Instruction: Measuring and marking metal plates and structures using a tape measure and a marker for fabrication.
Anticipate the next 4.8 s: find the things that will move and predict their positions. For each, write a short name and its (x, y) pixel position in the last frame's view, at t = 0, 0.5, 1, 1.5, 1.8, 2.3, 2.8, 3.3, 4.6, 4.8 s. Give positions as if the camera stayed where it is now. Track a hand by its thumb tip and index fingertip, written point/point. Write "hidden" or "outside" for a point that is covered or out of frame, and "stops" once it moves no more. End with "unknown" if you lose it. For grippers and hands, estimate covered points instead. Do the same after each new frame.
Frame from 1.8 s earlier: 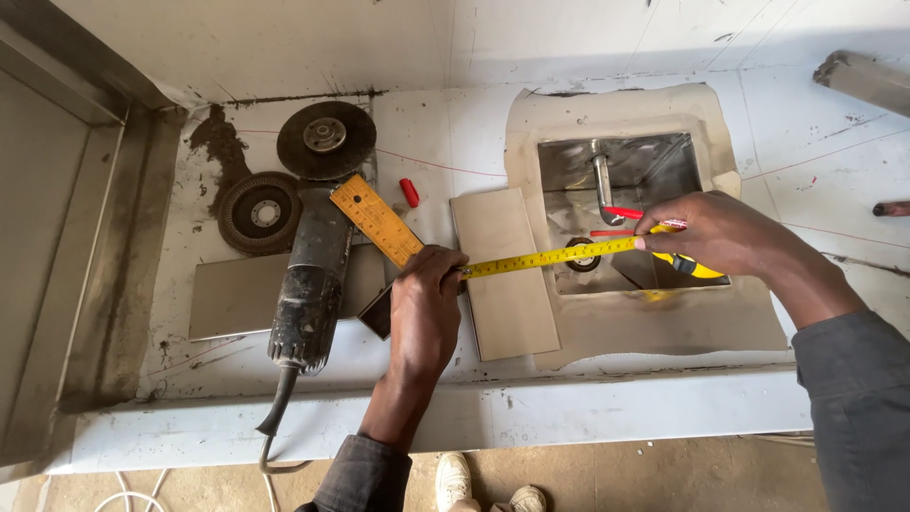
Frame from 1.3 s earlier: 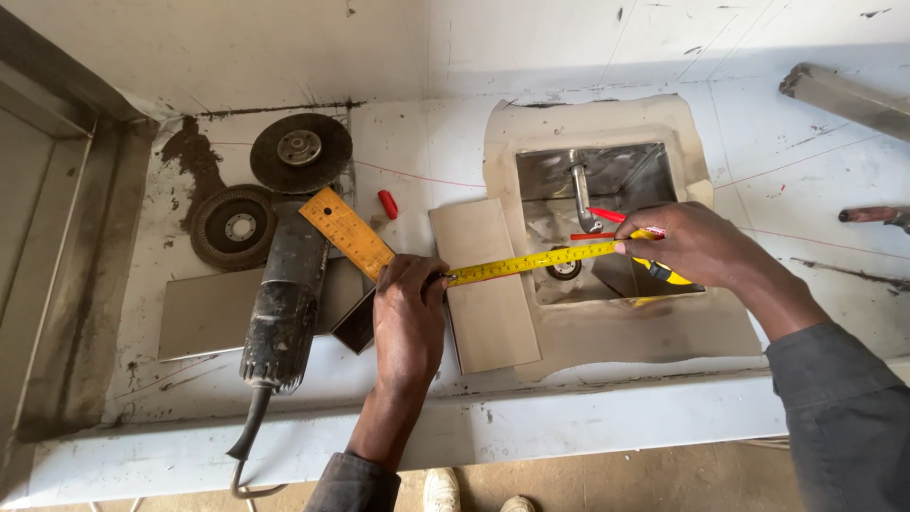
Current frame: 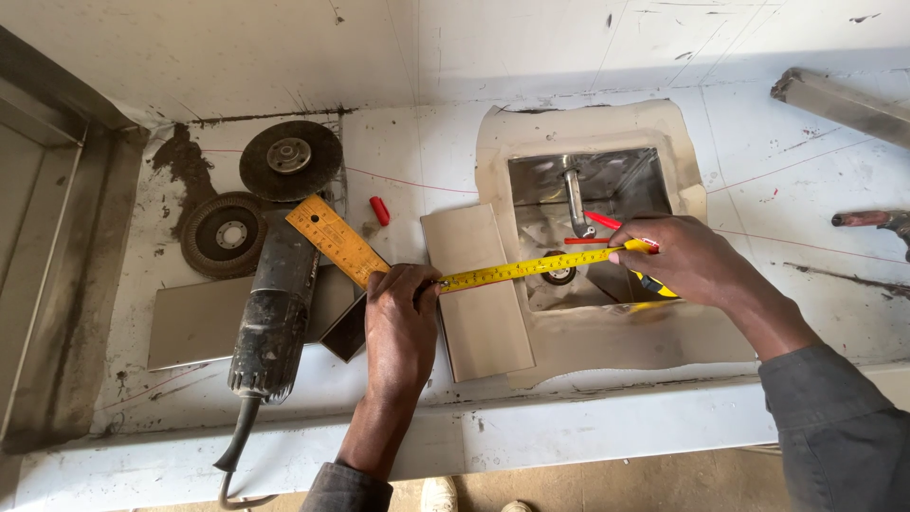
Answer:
yellow tape measure: (653, 274) (704, 269) (763, 257) (766, 253) (770, 257) (761, 256) (756, 245) (749, 229) (743, 228) (741, 228)
red and white marker: (621, 232) (679, 213) (778, 228) (817, 205) (668, 238) (566, 258) (568, 252) (570, 246) (525, 283) (525, 283)
right hand: (616, 257)/(612, 257) (688, 253)/(670, 247) (755, 288)/(733, 220) (754, 251)/(776, 200) (624, 291)/(630, 229) (548, 279)/(537, 256) (548, 269)/(539, 248) (545, 264)/(538, 242) (493, 287)/(490, 286) (492, 288)/(489, 286)

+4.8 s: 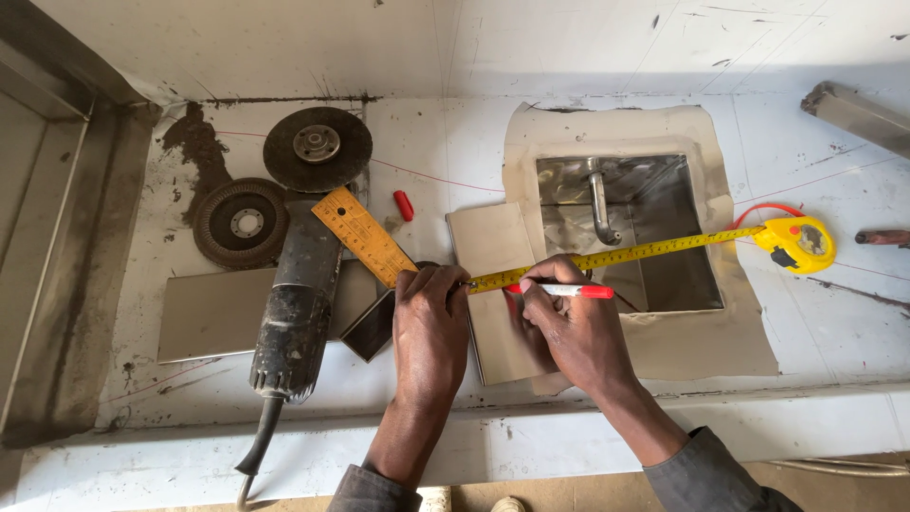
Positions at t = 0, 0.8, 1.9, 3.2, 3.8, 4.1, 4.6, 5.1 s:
yellow tape measure: (798, 245) (797, 243) (798, 244) (712, 367) (645, 432) (688, 439) outside outside
red and white marker: (562, 289) (567, 285) (561, 284) (721, 338) (701, 391) (701, 370) (784, 461) outside
angle grinder: (306, 272) (306, 272) (306, 272) (306, 272) (261, 255) (62, 282) (46, 332) (46, 332)
left hand: (462, 287)/(469, 278) (462, 287)/(469, 279) (461, 281)/(466, 276) (575, 345)/(588, 343) (266, 341)/(239, 312) (75, 393)/(15, 356) (81, 402)/(22, 409) (354, 337)/(355, 293)
right hand: (527, 293)/(523, 290) (535, 286)/(531, 291) (526, 288)/(518, 291) (674, 374)/(672, 335) (636, 452)/(631, 381) (670, 371)/(648, 365) (734, 445)/(709, 440) outside

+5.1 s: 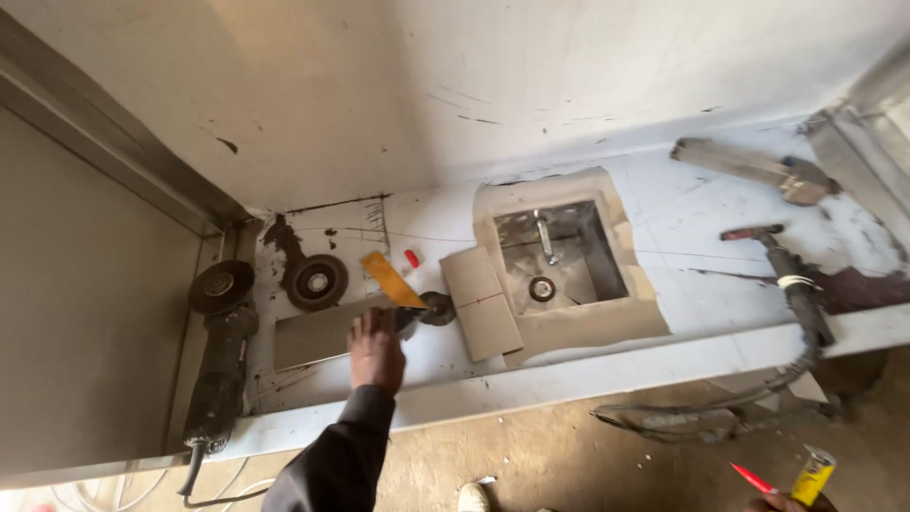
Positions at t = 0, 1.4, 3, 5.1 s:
yellow tape measure: (808, 492) outside outside hidden
red and white marker: (761, 485) outside outside hidden
try square with orange blade: (397, 287) (345, 308) stops
rectangular steel plate: (481, 303) (472, 292) (443, 312) (648, 280)
left hand: (392, 338)/(390, 310) (500, 335)/(452, 292) (432, 349)/(422, 310) (459, 318)/(444, 299)
right hand: (778, 499)/(766, 492) outside outside unknown

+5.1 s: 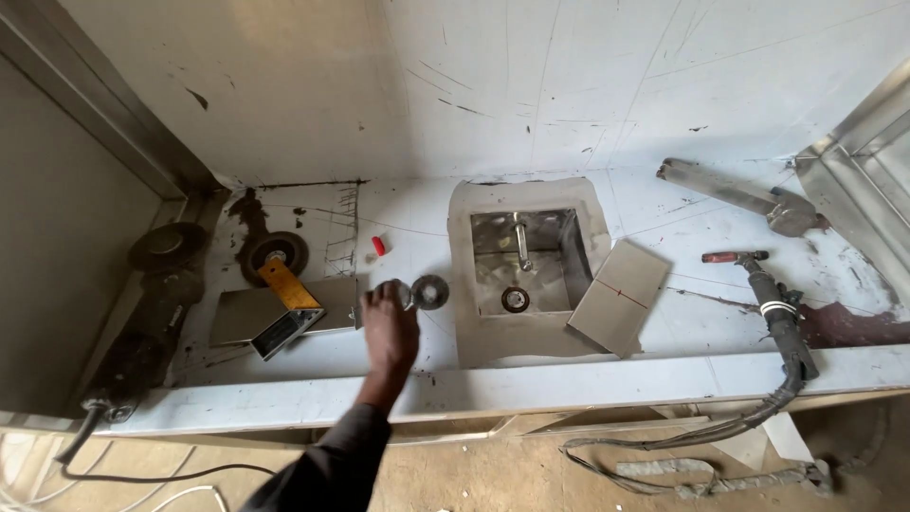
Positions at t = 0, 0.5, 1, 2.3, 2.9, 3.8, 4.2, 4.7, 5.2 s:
yellow tape measure: hidden hidden (554, 456) (595, 402) (584, 403) (412, 339) (407, 329) (458, 324) (465, 344)
red and white marker: hidden hidden (598, 456) (579, 351) (565, 349) (403, 299) (414, 303) (465, 286) (456, 290)
worn light grey cutting disc: (429, 292) (432, 286) (438, 289) (431, 335) (420, 349) (322, 385) (357, 324) (368, 328) (368, 328)
worn grey cutting disc: hidden hidden (392, 290) (392, 290) (392, 290) (392, 290) (392, 290) (392, 287) (421, 324)
left hand: (413, 309)/(399, 286) (437, 305)/(424, 266) (445, 281)/(449, 279) (411, 335)/(421, 321) (407, 352)/(407, 328) (307, 393)/(311, 381) (356, 319)/(351, 310) (390, 299)/(382, 276) (451, 306)/(460, 299)

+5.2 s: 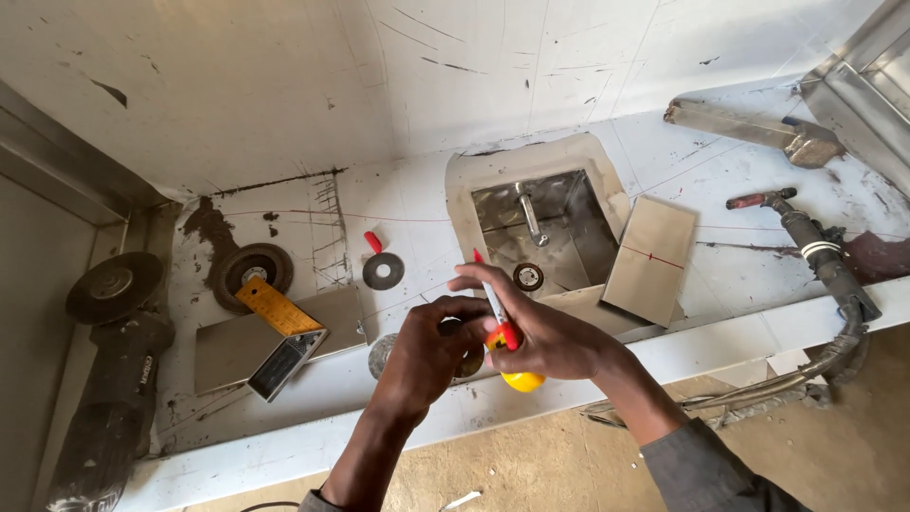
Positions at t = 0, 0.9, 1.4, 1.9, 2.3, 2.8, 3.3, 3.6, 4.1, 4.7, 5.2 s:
yellow tape measure: (519, 367) (595, 354) (584, 359) (560, 388) (568, 380) (570, 389) (578, 371) (576, 370) (571, 379) (606, 384) (615, 387)
red and white marker: (495, 302) (558, 307) (552, 309) (543, 332) (551, 324) (545, 335) (555, 322) (554, 321) (562, 324) (592, 329) (593, 331)
worn grey cutting disc: (459, 350) (408, 312) (395, 315) (404, 324) (390, 311) (393, 310) (397, 319) (397, 321) (346, 305) (358, 311) (370, 318)
small dark cutting disc: (382, 270) (382, 270) (382, 270) (382, 270) (382, 270) (382, 270) (382, 270) (382, 270) (382, 270) (387, 273) (424, 321)
left hand: (492, 321)/(497, 310) (397, 323)/(345, 265) (365, 315)/(337, 293) (378, 326)/(382, 324) (366, 326)/(373, 329) (368, 328)/(377, 329) (373, 336)/(377, 341) (372, 338)/(377, 343) (332, 313)/(336, 315) (394, 288)/(371, 256) (434, 322)/(405, 295)
right hand: (492, 358)/(460, 274) (528, 316)/(530, 337) (523, 314)/(530, 341) (494, 330)/(501, 357) (504, 326)/(511, 346) (504, 340)/(512, 367) (514, 328)/(522, 350) (512, 327)/(521, 349) (517, 322)/(522, 345) (550, 334)/(546, 351) (556, 339)/(553, 361)

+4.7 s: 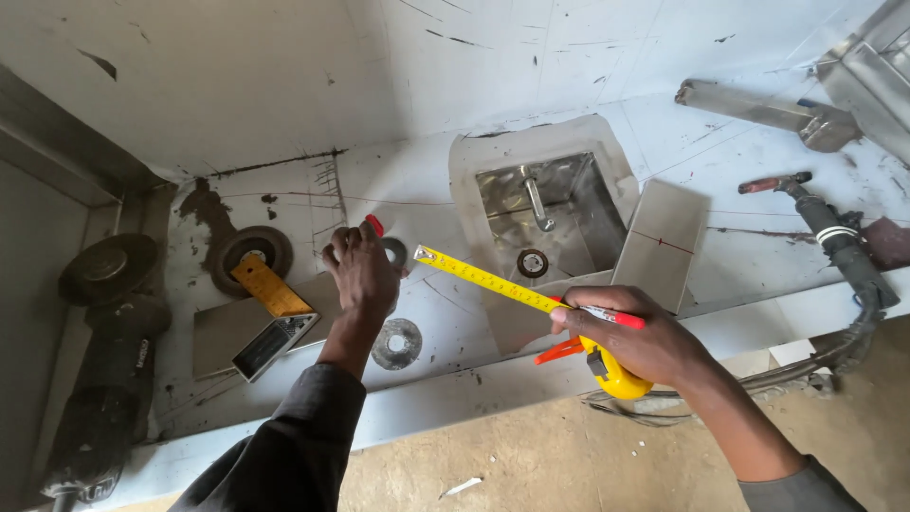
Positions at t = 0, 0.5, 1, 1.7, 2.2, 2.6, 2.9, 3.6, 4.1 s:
yellow tape measure: (619, 370) (628, 373) (632, 388) (637, 386) (642, 412) (644, 419) (638, 417) (640, 425) (655, 410)
red and white marker: (604, 313) (605, 315) (601, 328) (610, 325) (632, 349) (631, 354) (622, 351) (615, 355) (623, 346)
worn light grey cutting disc: (395, 343) (395, 343) (395, 343) (395, 343) (395, 343) (398, 348) (408, 332) (444, 323) (452, 332)
small dark cutting disc: (390, 255) (431, 301) (436, 308) (434, 315) (376, 283) (386, 285) stops
left hand: (396, 272)/(373, 239) (440, 306)/(408, 278) (425, 315)/(418, 294) (419, 316)/(413, 304) (381, 312)/(385, 281) (398, 355)/(407, 321) (411, 317)/(410, 308) (431, 329)/(441, 309) (425, 334)/(438, 320)
right hand: (560, 318)/(555, 336) (567, 323)/(562, 346) (557, 332)/(558, 359) (564, 328)/(566, 355) (572, 349)/(579, 378) (575, 353)/(582, 384) (571, 349)/(574, 379) (566, 357)/(565, 384) (575, 352)/(578, 375)

